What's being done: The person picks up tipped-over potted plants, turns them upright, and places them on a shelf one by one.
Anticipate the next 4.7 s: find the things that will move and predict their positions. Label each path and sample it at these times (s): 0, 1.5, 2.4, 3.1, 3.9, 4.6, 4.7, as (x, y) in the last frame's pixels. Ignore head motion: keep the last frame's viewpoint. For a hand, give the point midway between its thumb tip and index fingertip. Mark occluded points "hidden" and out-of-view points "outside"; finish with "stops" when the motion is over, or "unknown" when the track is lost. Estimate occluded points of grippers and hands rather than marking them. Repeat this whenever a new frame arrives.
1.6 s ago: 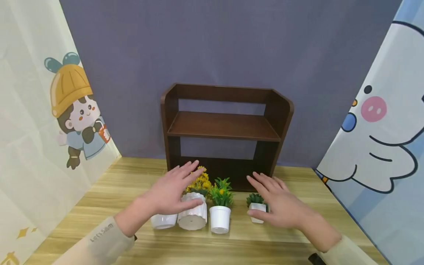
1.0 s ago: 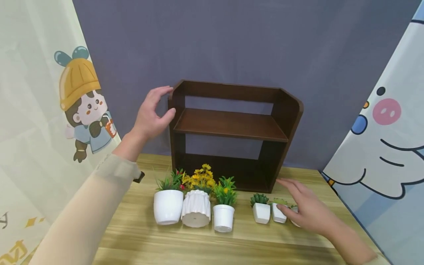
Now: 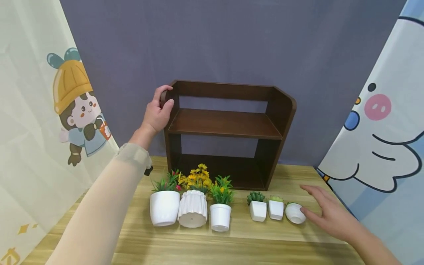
right hand: (303, 199) (316, 210) (314, 211) (314, 214) (306, 213) (303, 215) (303, 215)

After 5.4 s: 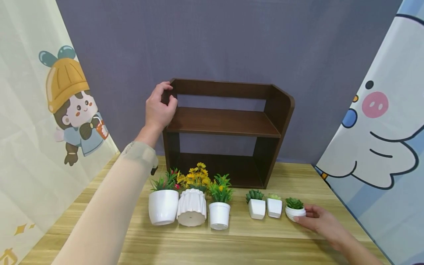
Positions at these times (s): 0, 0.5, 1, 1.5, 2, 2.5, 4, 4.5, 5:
green succulent in round white pot: (295, 210) (296, 208) (295, 206) (294, 205) (293, 206) (294, 206) (286, 192) (266, 168) (247, 145)
right hand: (303, 213) (303, 212) (302, 209) (302, 209) (302, 210) (300, 210) (292, 195) (270, 170) (252, 149)

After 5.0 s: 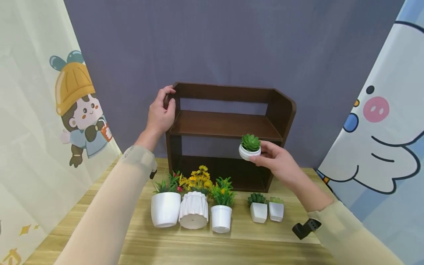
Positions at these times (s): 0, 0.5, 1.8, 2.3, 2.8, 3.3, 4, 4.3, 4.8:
green succulent in round white pot: (250, 148) (237, 135) (205, 112) (195, 113) (191, 116) stops
right hand: (254, 151) (242, 138) (209, 112) (197, 113) (193, 118) (193, 117) (194, 116) stops

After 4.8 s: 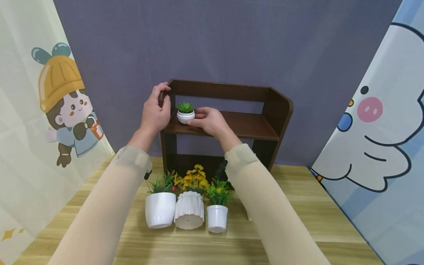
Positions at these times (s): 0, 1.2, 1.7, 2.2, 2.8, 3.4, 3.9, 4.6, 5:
right hand: (193, 115) (244, 164) (265, 194) (278, 210) (277, 211) (282, 210) (284, 204) (280, 207) (278, 207)

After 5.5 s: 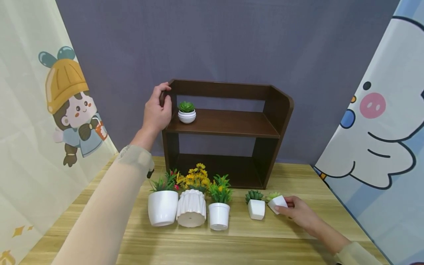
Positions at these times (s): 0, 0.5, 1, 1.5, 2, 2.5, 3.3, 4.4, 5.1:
pale yellow-green succulent in square white pot: (277, 203) (278, 203) (277, 204) (279, 203) (281, 203) (280, 203) (280, 204) (280, 203) (279, 190)
right hand: (282, 205) (284, 205) (284, 206) (286, 208) (288, 207) (287, 207) (286, 209) (286, 206) (286, 194)

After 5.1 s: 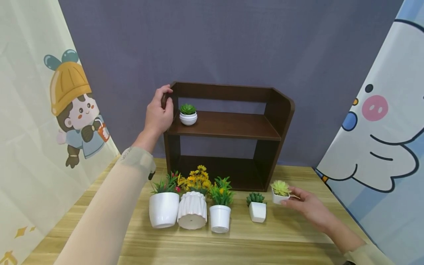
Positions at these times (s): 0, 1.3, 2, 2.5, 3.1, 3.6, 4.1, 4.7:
pale yellow-green succulent in square white pot: (280, 193) (245, 159) (232, 133) (230, 119) (223, 113) (219, 115) stops
right hand: (287, 196) (249, 162) (236, 137) (234, 121) (227, 115) (225, 116) stops

